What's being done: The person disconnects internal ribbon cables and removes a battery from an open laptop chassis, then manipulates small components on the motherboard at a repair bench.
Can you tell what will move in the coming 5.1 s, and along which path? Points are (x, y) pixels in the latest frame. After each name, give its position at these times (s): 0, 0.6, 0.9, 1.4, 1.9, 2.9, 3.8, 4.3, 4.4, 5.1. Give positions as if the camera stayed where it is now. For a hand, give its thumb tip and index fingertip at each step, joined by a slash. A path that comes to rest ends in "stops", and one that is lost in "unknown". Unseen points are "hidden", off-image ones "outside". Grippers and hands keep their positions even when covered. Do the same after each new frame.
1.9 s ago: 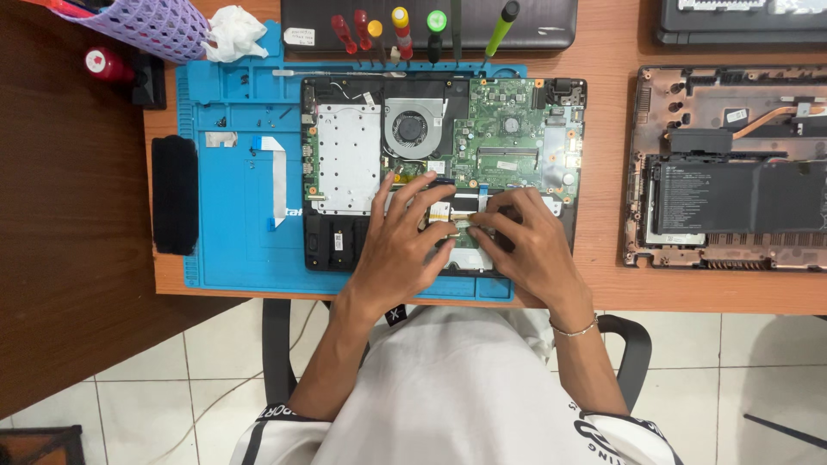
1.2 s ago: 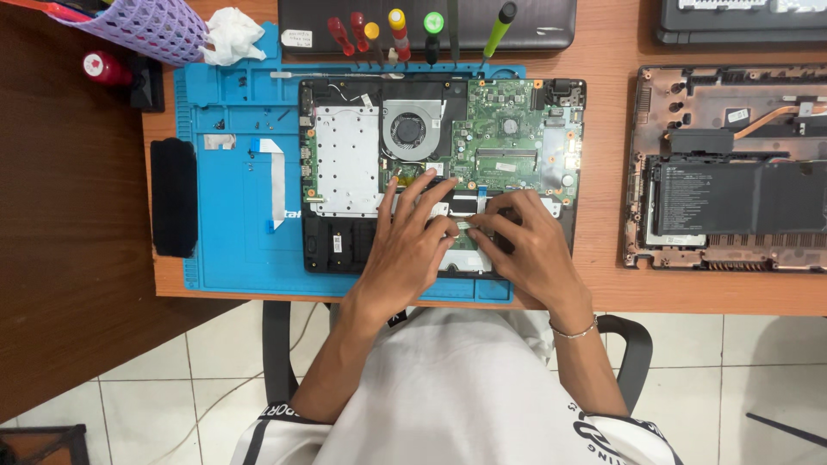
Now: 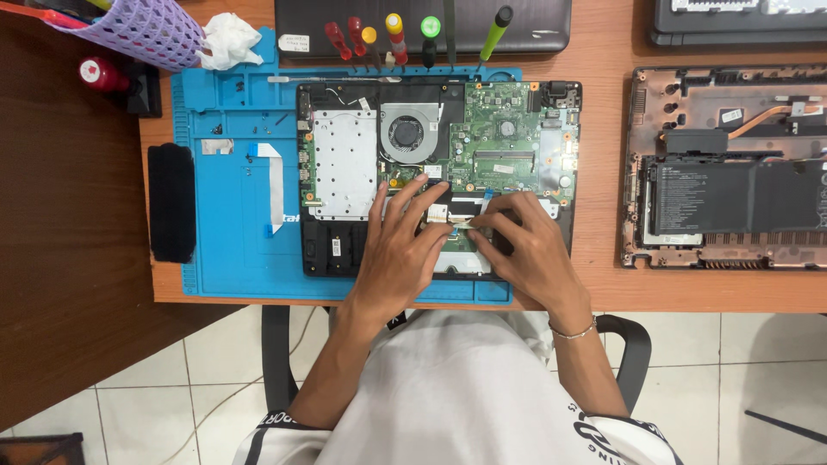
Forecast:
short white ribbon cable with blue tips: (481, 216) (484, 221) (477, 228) (483, 234) (466, 235) (261, 227) (249, 232) (250, 231) (252, 232) (262, 233)
left hand: (443, 242)/(447, 236) (446, 244)/(450, 234) (446, 243)/(450, 235) (450, 247)/(446, 244) (442, 250)/(436, 251) (239, 239)/(238, 242) (235, 243)/(222, 231) (240, 238)/(235, 232) (241, 239)/(236, 235) (246, 241)/(241, 238)
right hand: (473, 236)/(478, 224) (483, 240)/(486, 213) (482, 243)/(487, 227) (504, 247)/(498, 237) (486, 254)/(466, 240) (285, 226)/(268, 185) (252, 178)/(234, 147) (248, 172)/(242, 156) (249, 173)/(241, 157) (260, 186)/(236, 160)

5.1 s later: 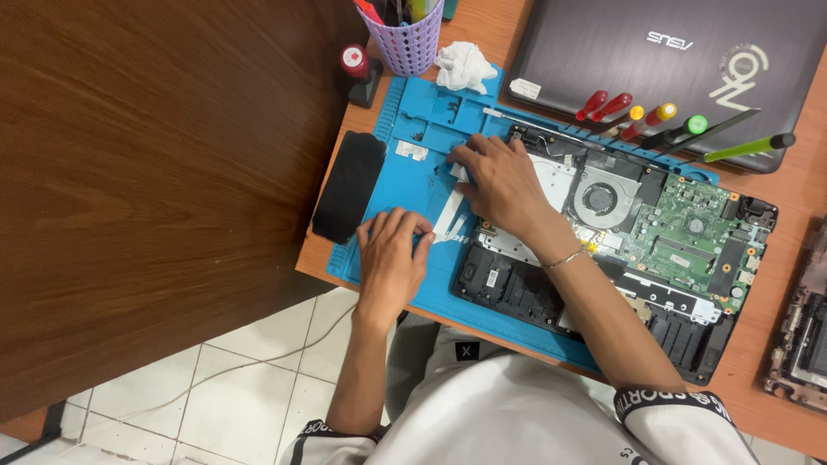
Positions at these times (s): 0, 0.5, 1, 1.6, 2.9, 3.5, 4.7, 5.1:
short white ribbon cable with blue tips: (450, 235) (432, 226) (439, 220) (640, 250) outside outside stops
long white ribbon cable with blue tips: (451, 208) (454, 213) (468, 212) (665, 280) outside outside outside outside
left hand: (432, 237)/(427, 232) (414, 231)/(409, 231) (422, 224)/(416, 223) (671, 257)/(671, 246) outside outside outside outside
right hand: (461, 191)/(453, 161) (465, 201)/(459, 170) (493, 196)/(503, 181) (756, 299)/(759, 281) outside outside outside outside

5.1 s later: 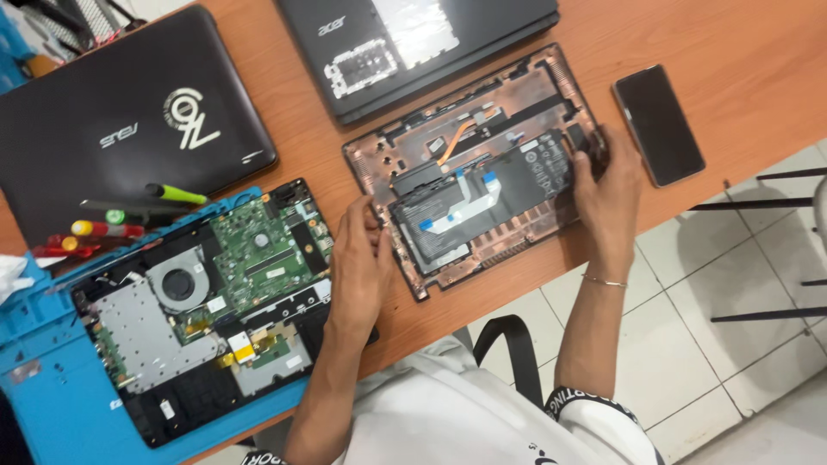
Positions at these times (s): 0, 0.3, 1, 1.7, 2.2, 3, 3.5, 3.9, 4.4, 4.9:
left hand: (385, 230)/(368, 197) (383, 234)/(369, 201) (253, 270)/(253, 276) (149, 370)/(144, 356) (172, 370)/(165, 352) (155, 357)/(145, 341) (157, 347)/(150, 338) (147, 343)/(143, 335) (136, 340)/(128, 328) (120, 342)/(121, 329)
right hand: (579, 156)/(604, 129) (578, 160)/(601, 134) (404, 209)/(410, 212) (246, 311)/(229, 286) (198, 354)/(171, 330) (200, 351)/(180, 333) (199, 344)/(178, 326) (183, 334)/(164, 317) (173, 329)/(159, 315) (170, 325)/(161, 317)

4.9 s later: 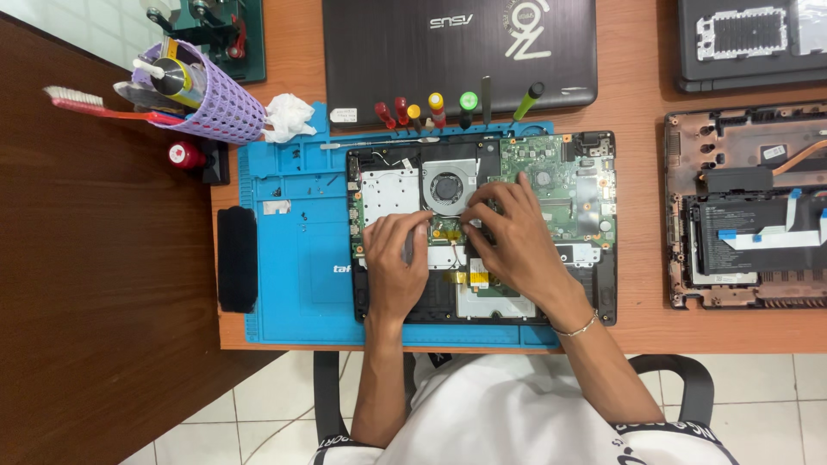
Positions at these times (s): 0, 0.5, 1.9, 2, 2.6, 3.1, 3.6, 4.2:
left hand: (423, 225)/(429, 215) (421, 225)/(424, 213) (434, 238)/(434, 233) (427, 240)/(426, 233) (353, 277)/(352, 266) (358, 291)/(353, 266) (339, 286)/(351, 268) (335, 292)/(347, 271)
right hand: (468, 231)/(467, 220) (469, 224)/(457, 205) (479, 248)/(472, 230) (478, 250)/(470, 233) (445, 277)/(437, 268) (442, 278)/(433, 274) (433, 283)/(423, 272) (388, 313)/(377, 281)

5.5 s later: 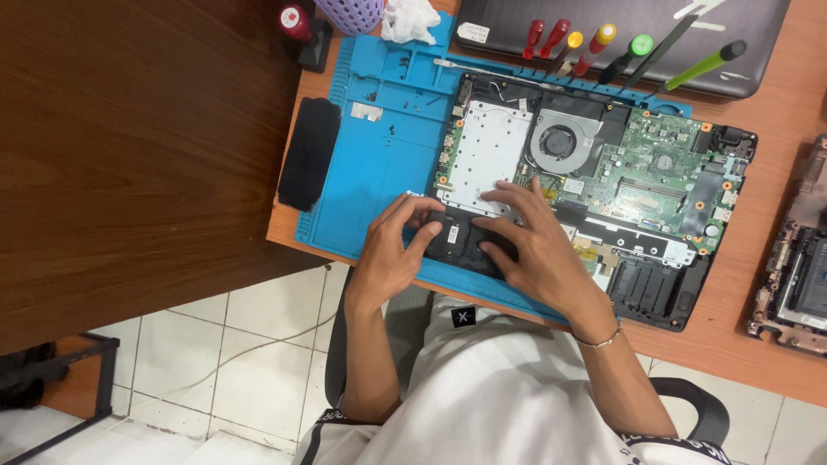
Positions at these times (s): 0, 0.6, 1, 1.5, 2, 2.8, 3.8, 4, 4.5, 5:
small black laptop speaker module: (434, 229) (437, 227) (438, 226) (433, 209) (427, 200) (416, 177) (459, 239) (471, 264) (440, 212) (469, 253)
left hand: (441, 225)/(439, 209) (447, 215)/(440, 199) (449, 216)/(444, 202) (436, 197)/(430, 180) (431, 184)/(423, 171) (416, 172)/(402, 157) (465, 232)/(460, 214) (477, 253)/(474, 234) (434, 210)/(413, 189) (468, 238)/(461, 220)
right hand: (484, 251)/(474, 225) (483, 252)/(474, 226) (484, 252)/(475, 226) (485, 253)/(478, 226) (486, 253)/(480, 224) (496, 252)/(489, 225) (514, 248)/(507, 230) (513, 249)/(505, 229) (522, 248)/(522, 228) (530, 253)/(532, 222)

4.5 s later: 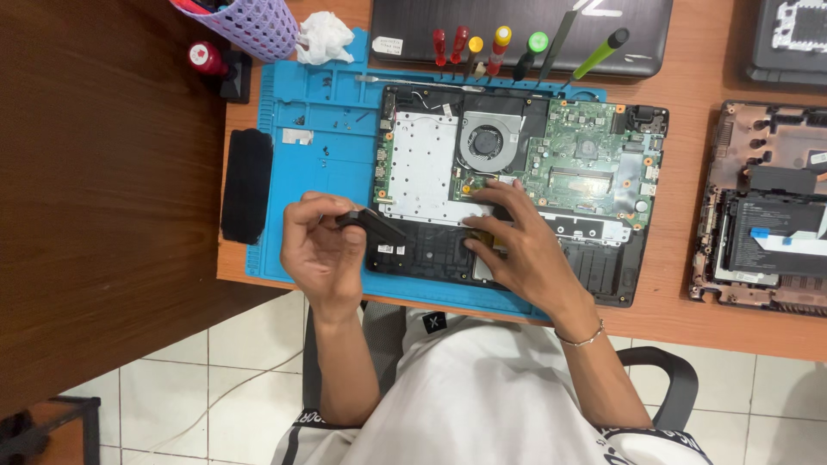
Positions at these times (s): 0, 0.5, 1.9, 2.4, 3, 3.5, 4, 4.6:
small black laptop speaker module: (375, 226) (413, 260) hidden hidden hidden hidden hidden hidden
wide black ribbon cable with white label and yellow tape: (499, 240) (499, 240) (519, 216) (531, 214) (533, 217) (533, 219) (538, 220) (548, 218)
left hand: (361, 227)/(340, 209) (402, 248)/(395, 231) (473, 228)/(466, 214) (471, 239)/(473, 232) (479, 237)/(475, 237) (489, 244)/(485, 240) (490, 234)/(491, 229) (494, 243)/(498, 240)
right hand: (469, 245)/(464, 225) (477, 248)/(472, 218) (511, 238)/(513, 208) (520, 225)/(522, 208) stops

